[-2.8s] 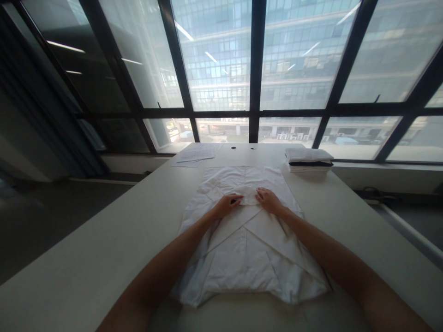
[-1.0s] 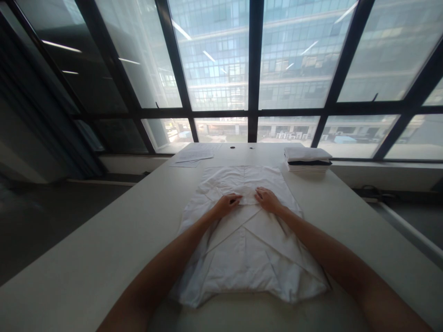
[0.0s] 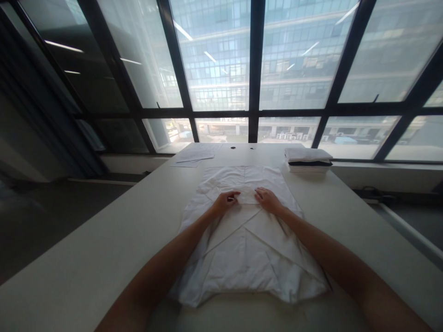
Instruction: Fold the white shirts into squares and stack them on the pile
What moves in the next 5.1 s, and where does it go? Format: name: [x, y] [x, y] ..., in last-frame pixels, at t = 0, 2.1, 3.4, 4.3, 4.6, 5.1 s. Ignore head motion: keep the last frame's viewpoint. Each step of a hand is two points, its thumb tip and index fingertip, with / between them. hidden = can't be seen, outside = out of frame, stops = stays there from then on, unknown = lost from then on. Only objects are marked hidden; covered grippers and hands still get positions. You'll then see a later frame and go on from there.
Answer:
white long-sleeved shirt: [246, 223] [242, 224] [240, 224] [239, 206] stops
left hand: [239, 200]/[240, 193] [120, 195]/[113, 186] [184, 221]/[187, 210] [206, 208]/[207, 198] stops
right hand: [256, 194]/[254, 190] [252, 197]/[247, 193] [257, 209]/[256, 200] [243, 197]/[243, 190] [214, 200]/[218, 192] [216, 199]/[219, 191]

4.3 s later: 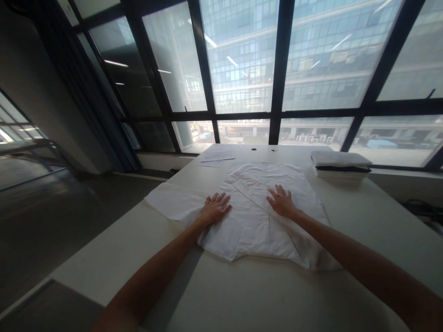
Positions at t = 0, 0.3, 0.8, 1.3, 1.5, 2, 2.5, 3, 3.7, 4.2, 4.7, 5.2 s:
left hand: [230, 206]/[230, 197] [229, 206]/[229, 197] [229, 205]/[229, 196] [229, 205]/[229, 196] [228, 204]/[229, 195] [228, 203]/[229, 194] [228, 203]/[229, 194] [228, 203]/[229, 194] [242, 216]/[245, 208] [254, 229]/[257, 218] [256, 241]/[266, 239] [263, 278]/[276, 243]
right hand: [266, 198]/[266, 191] [238, 199]/[241, 191] [239, 198]/[242, 190] [264, 173]/[261, 177] [309, 165]/[303, 170] [413, 188]/[405, 190] outside [420, 211]/[433, 213] [297, 226]/[296, 229] [290, 239]/[282, 224] [288, 268]/[277, 264] [281, 275]/[268, 241]

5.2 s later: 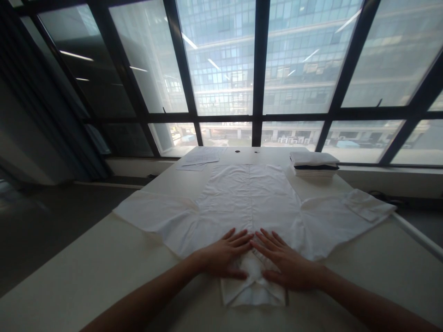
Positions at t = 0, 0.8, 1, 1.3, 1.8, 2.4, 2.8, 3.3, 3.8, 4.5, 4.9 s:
left hand: [247, 283]/[260, 244] [236, 236]/[241, 221] [224, 221]/[227, 210] unknown
right hand: [265, 277]/[252, 244] [271, 235]/[268, 220] [279, 226]/[278, 214] [281, 224]/[280, 212] [281, 225]/[280, 213] [281, 225]/[280, 213] [285, 230]/[283, 217] stops

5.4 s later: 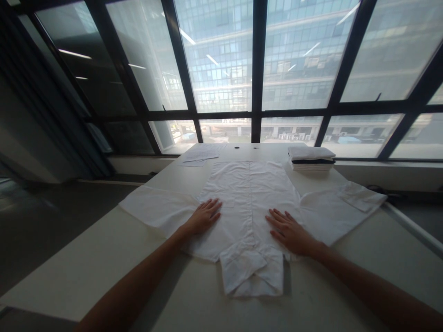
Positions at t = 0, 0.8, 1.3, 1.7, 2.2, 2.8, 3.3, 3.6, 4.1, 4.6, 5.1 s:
left hand: [219, 214]/[222, 204] [239, 229]/[245, 215] [225, 215]/[228, 205] stops
right hand: [273, 230]/[266, 216] [285, 217]/[285, 207] [285, 217]/[285, 206] [285, 217]/[285, 207] [286, 217]/[287, 207] [276, 224]/[271, 211] [278, 221]/[276, 209] [278, 221]/[276, 209] [278, 228]/[275, 215] [271, 237]/[265, 222] [283, 218]/[281, 207]

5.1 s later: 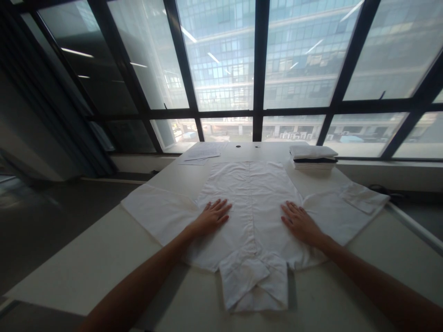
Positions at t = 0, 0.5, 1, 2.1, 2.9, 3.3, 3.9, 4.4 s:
white long-sleeved shirt: [252, 212] [251, 216] [251, 218] [251, 217] [249, 218] [249, 219] [252, 230] [252, 231]
left hand: [228, 216]/[232, 206] [227, 220]/[230, 209] [231, 217]/[235, 207] [231, 218]/[235, 208] [244, 192]/[245, 187] [221, 186]/[221, 180] [241, 185]/[241, 180] [238, 182]/[236, 177]
right hand: [284, 217]/[282, 206] [286, 222]/[282, 211] [270, 232]/[264, 218] [273, 193]/[272, 186] [274, 192]/[273, 185] [275, 191]/[274, 184] [263, 189]/[260, 183] [267, 179]/[268, 175]

